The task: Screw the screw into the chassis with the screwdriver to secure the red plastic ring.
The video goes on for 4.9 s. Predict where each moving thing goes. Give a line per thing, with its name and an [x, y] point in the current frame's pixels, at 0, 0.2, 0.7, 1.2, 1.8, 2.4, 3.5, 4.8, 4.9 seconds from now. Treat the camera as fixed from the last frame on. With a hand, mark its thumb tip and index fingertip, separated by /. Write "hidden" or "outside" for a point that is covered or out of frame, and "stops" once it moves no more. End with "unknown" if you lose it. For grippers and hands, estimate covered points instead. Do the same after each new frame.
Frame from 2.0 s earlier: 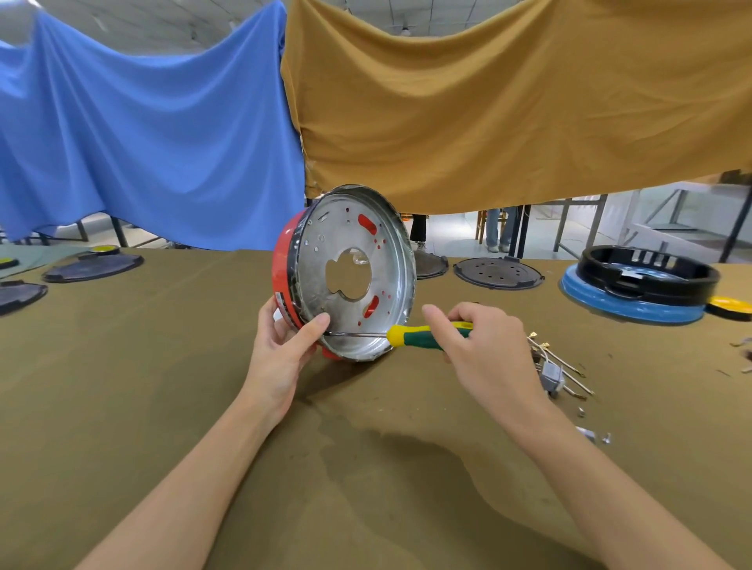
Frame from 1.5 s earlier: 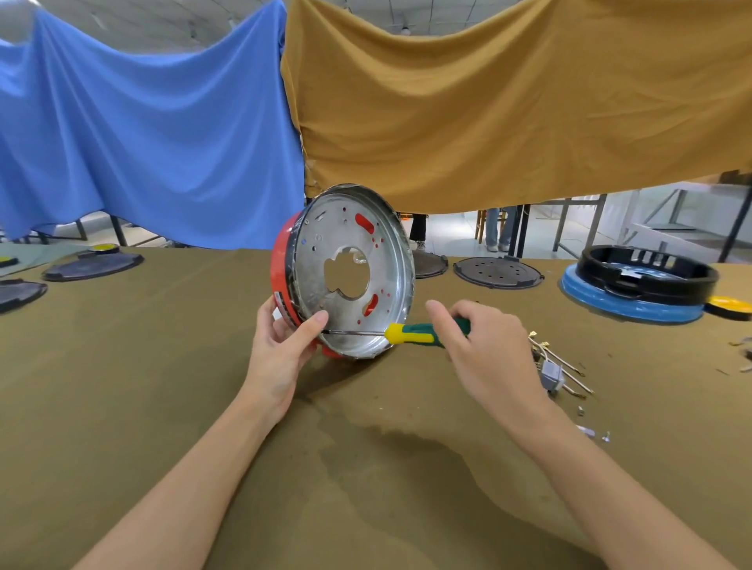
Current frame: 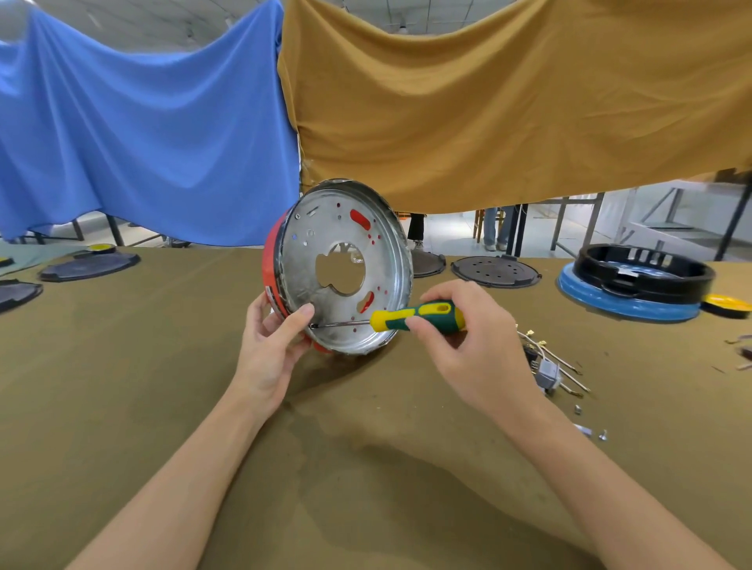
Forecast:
round metal chassis with red plastic ring: [340, 268] [346, 270] [344, 272] [345, 272] [347, 273] [347, 272] [342, 268] [387, 294] [386, 293]
green and yellow screwdriver: [391, 320] [395, 333] [391, 333] [390, 332] [393, 335] [393, 335] [390, 330] [501, 309] [500, 309]
left hand: [312, 313]/[291, 286] [317, 316]/[294, 287] [315, 316]/[294, 291] [317, 317]/[296, 291] [319, 319]/[298, 290] [319, 318]/[296, 289] [318, 315]/[291, 285] [326, 331]/[333, 316] [321, 343]/[338, 321]
right hand: [414, 318]/[423, 307] [420, 305]/[444, 336] [410, 312]/[437, 335] [401, 315]/[429, 330] [411, 314]/[433, 332] [411, 316]/[430, 332] [403, 324]/[413, 322] [453, 339]/[472, 329] [451, 339]/[473, 327]

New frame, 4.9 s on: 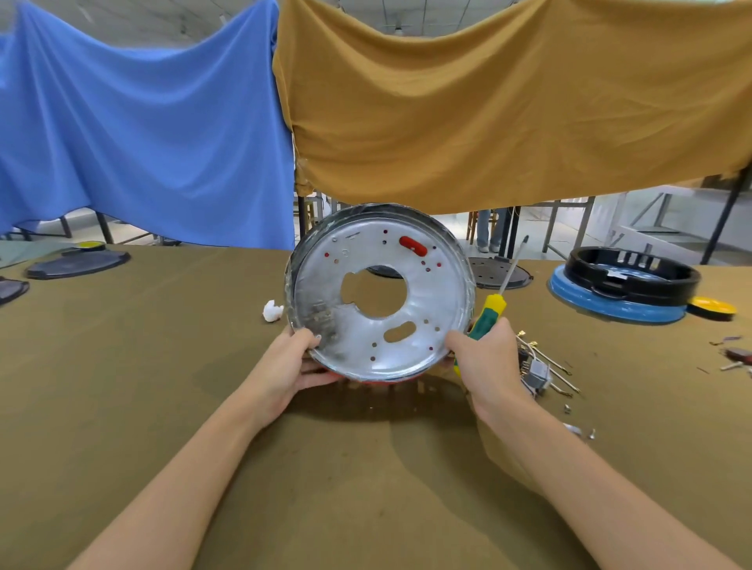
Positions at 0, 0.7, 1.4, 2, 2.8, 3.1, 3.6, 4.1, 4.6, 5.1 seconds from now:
round metal chassis with red plastic ring: [380, 293] [380, 290] [371, 296] [393, 303] [388, 284] [403, 291] [404, 290] [401, 289] [403, 290] [393, 288]
green and yellow screwdriver: [492, 309] [492, 311] [523, 302] [553, 352] [459, 295] [443, 317] [423, 335] [427, 328] stops
small silver screw: [568, 409] [568, 409] [568, 409] hidden hidden [416, 357] [402, 374] [404, 371] hidden hidden
left hand: [314, 342]/[331, 320] [322, 332]/[326, 315] [331, 319]/[343, 330] [341, 326]/[339, 326] [325, 321]/[336, 317] [329, 320]/[339, 309] [335, 319]/[342, 308] [339, 317]/[338, 309] [339, 316]/[337, 308] [346, 323]/[343, 312]
right hand: [444, 339]/[465, 327] [441, 340]/[464, 324] [496, 330]/[513, 330] [561, 402]/[562, 381] [428, 335]/[446, 325] [416, 357]/[426, 342] [406, 373]/[409, 356] [409, 367]/[413, 349] stops

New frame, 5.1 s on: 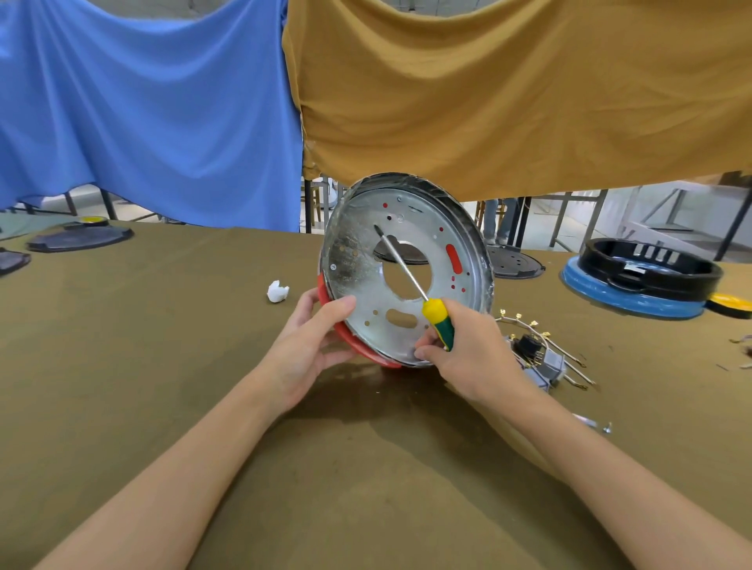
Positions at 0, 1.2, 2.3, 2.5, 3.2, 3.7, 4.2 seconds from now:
round metal chassis with red plastic ring: [405, 269] [407, 269] [417, 270] [418, 270] [414, 270] [424, 268] [421, 266]
green and yellow screwdriver: [436, 313] [430, 303] [434, 310] [435, 310] [422, 302] stops
left hand: [355, 304]/[351, 293] [345, 308]/[348, 285] [351, 309]/[356, 281] [353, 308]/[354, 284] [365, 317]/[351, 299] [396, 351]/[378, 310] [392, 339]/[373, 304]
right hand: [416, 348]/[423, 333] [415, 349]/[424, 334] [414, 351]/[423, 335] [411, 350]/[423, 333] [397, 346]/[413, 329] [408, 345]/[423, 332] [400, 342]/[417, 332]

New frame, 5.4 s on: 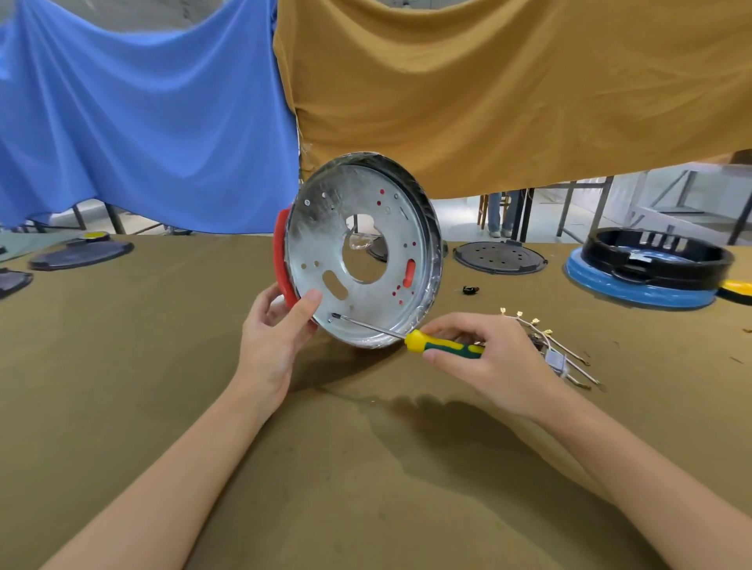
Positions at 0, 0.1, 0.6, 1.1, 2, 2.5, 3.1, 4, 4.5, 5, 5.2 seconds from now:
round metal chassis with red plastic ring: [361, 250] [354, 249] [361, 253] [359, 257] [340, 249] [337, 250] [334, 246] [329, 246] [334, 253] [338, 253] [344, 256]
green and yellow screwdriver: [419, 342] [423, 344] [419, 345] [415, 345] [407, 326] [404, 330] [401, 337] [403, 331] [402, 324] [403, 323] [408, 332]
small silver screw: [331, 317] [326, 319] [328, 322] [330, 324] [321, 320] [316, 322] [316, 319] [315, 320] [312, 322] [317, 323] [321, 326]
left hand: [317, 297]/[303, 283] [315, 295]/[297, 281] [316, 296]/[299, 282] [328, 301]/[296, 278] [315, 293]/[283, 282] [314, 293]/[279, 280] [307, 289]/[274, 278] [316, 295]/[276, 279] [314, 294]/[277, 281] [312, 290]/[278, 283] [317, 299]/[285, 283]
right hand: [426, 354]/[419, 338] [431, 355]/[424, 341] [427, 355]/[420, 339] [420, 357]/[413, 334] [432, 311]/[442, 321] [437, 306]/[441, 339] [429, 324]/[441, 343] [437, 313]/[441, 337] [435, 317]/[443, 318] [434, 328]/[442, 315] [440, 311]/[449, 338]

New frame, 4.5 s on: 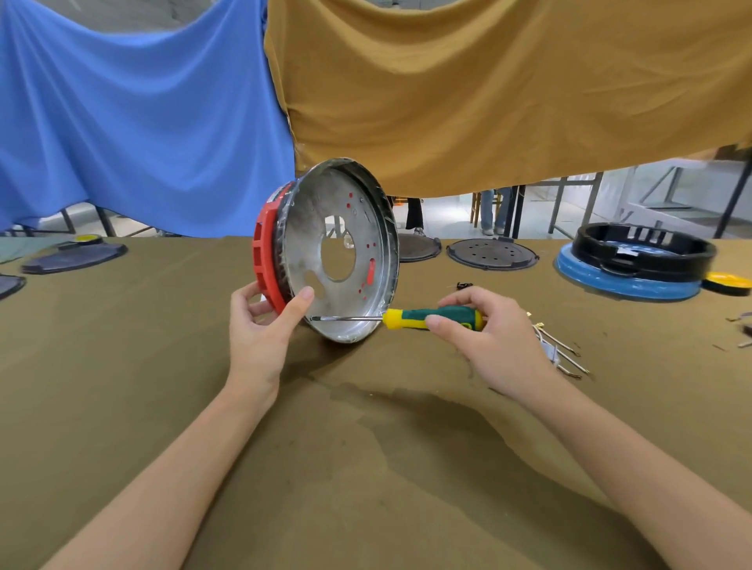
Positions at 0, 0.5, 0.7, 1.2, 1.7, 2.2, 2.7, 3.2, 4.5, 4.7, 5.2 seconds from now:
round metal chassis with red plastic ring: [330, 250] [334, 251] [340, 254] [340, 254] [334, 253] [334, 253] [341, 254] [341, 255] [344, 254] [325, 248] [368, 280]
green and yellow screwdriver: [398, 319] [399, 317] [404, 326] [402, 325] [399, 320] [397, 320] [402, 326] [397, 336] [403, 331] [403, 305] [486, 287]
left hand: [311, 291]/[274, 280] [309, 287]/[275, 282] [315, 295]/[282, 281] [315, 294]/[283, 283] [311, 293]/[278, 282] [306, 288]/[274, 282] [313, 291]/[281, 283] [314, 298]/[281, 281] [317, 295]/[282, 278] [294, 288]/[265, 281] [286, 284]/[301, 293]
right hand: [430, 311]/[438, 312] [429, 322]/[437, 308] [435, 305]/[444, 331] [431, 308]/[441, 329] [427, 314]/[436, 316] [426, 323]/[432, 311] [424, 328]/[437, 321] [419, 328]/[435, 345] [428, 312]/[426, 332] [430, 305]/[422, 305] [437, 307]/[443, 317]

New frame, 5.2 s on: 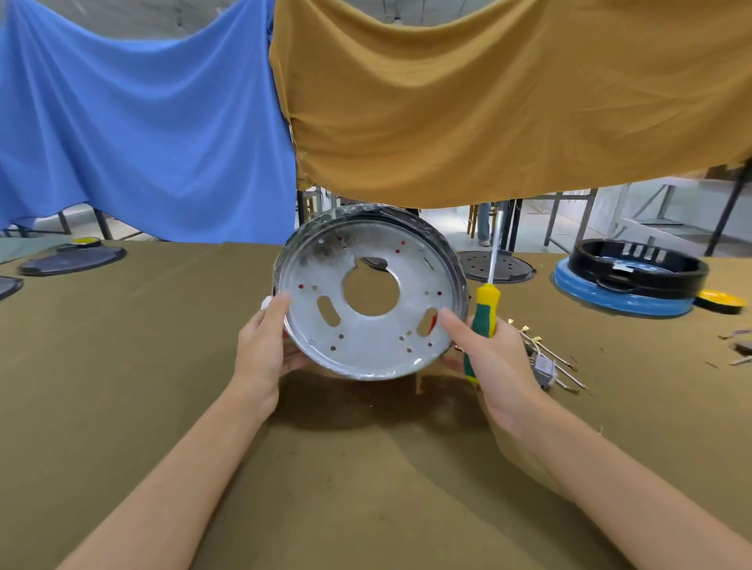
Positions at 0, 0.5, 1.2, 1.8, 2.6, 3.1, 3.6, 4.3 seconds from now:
round metal chassis with red plastic ring: [370, 291] [379, 285] [396, 270] [401, 263] [392, 260] [392, 262] [369, 274] [388, 282]
green and yellow screwdriver: [486, 301] [497, 307] [507, 313] [506, 319] [498, 318] [497, 319] [519, 312] [578, 321]
left hand: [289, 293]/[304, 302] [321, 329]/[317, 298] [344, 347]/[333, 291] [362, 337]/[340, 293] [352, 354]/[355, 314] [358, 350]/[357, 314] [347, 333]/[329, 312] [356, 335]/[340, 319]
right hand: [439, 320]/[444, 329] [439, 348]/[453, 323] [444, 337]/[460, 318] [445, 343]/[454, 323] [428, 344]/[440, 324] [425, 344]/[441, 329] [499, 357]/[524, 351] [560, 383]/[583, 371]

